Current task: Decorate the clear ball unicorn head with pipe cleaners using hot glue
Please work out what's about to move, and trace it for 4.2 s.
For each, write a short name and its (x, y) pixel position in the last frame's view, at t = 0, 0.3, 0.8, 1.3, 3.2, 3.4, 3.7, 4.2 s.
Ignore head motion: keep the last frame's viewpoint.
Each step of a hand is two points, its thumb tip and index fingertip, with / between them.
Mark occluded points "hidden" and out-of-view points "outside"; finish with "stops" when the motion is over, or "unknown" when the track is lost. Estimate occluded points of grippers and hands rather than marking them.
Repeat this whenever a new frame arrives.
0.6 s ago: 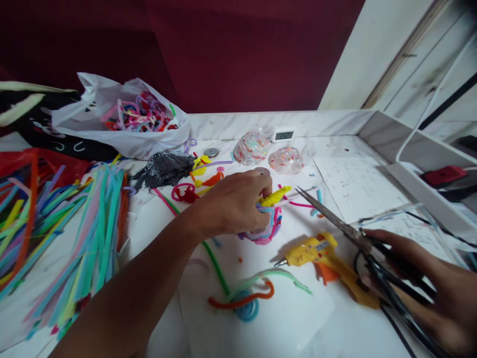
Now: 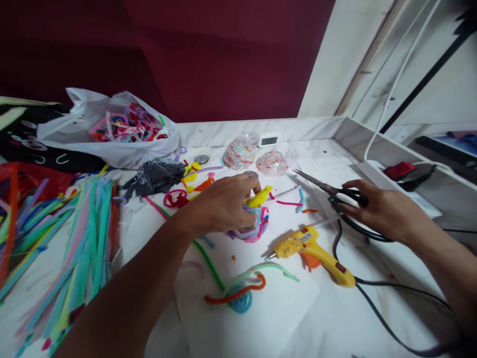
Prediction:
black-handled scissors: (332, 194) (320, 188) (300, 185) stops
yellow hot glue gun: (306, 244) (306, 244) (306, 244) (306, 244) hidden hidden (323, 226) (318, 227)
left hand: (248, 212)/(252, 202) (249, 214)/(257, 200) (250, 216)/(260, 198) (248, 218)/(260, 199) (247, 222)/(263, 206) stops
right hand: (339, 203)/(344, 190) (330, 195)/(328, 183) (307, 191)/(305, 180) (318, 221)/(308, 216) unknown

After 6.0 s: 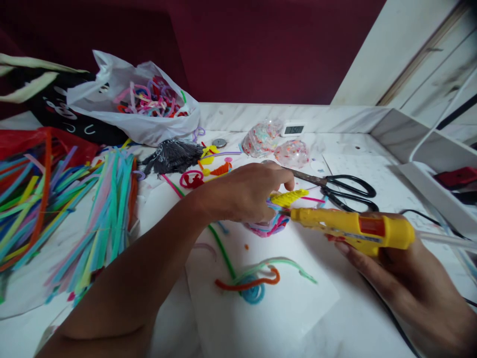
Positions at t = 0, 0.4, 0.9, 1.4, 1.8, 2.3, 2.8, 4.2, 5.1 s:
yellow hot glue gun: (357, 230) (358, 231) (360, 233) (324, 258) (296, 268) stops
left hand: (267, 209)/(289, 195) (268, 210)/(290, 194) (270, 210)/(290, 193) (269, 210)/(288, 197) (272, 213)/(287, 201) (272, 214)/(285, 201) (275, 213)/(280, 204) stops

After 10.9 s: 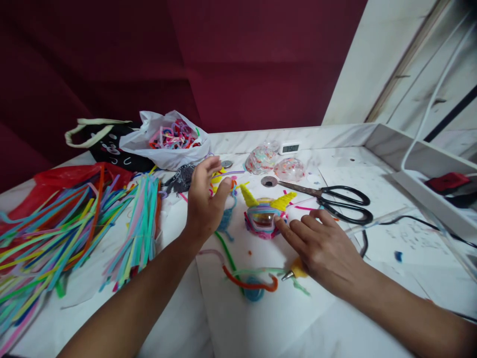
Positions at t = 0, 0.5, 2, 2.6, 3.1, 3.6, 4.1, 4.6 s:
left hand: (230, 180)/(220, 160) (251, 217)/(235, 195) (269, 240)/(257, 204) (270, 238)/(256, 204) (268, 237)/(249, 199) (279, 245)/(253, 202) (274, 251)/(252, 207) (271, 254)/(250, 211)
right hand: (294, 236)/(277, 219) (298, 234)/(280, 220) (298, 236)/(280, 219) (302, 234)/(280, 219) (303, 236)/(279, 217) (319, 243)/(293, 219) (315, 247)/(288, 224) (309, 252)/(283, 227)

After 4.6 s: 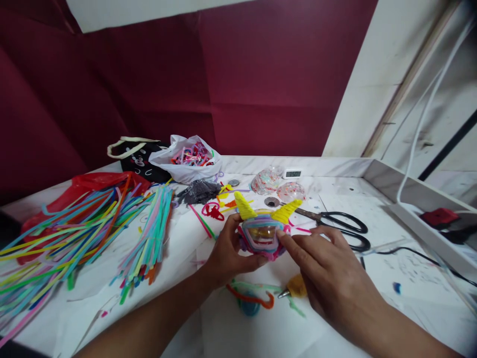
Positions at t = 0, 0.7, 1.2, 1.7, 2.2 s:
left hand: (269, 261)/(253, 222) (278, 234)/(262, 212) (275, 232)/(259, 213) (265, 225)/(251, 207) (267, 234)/(254, 212)

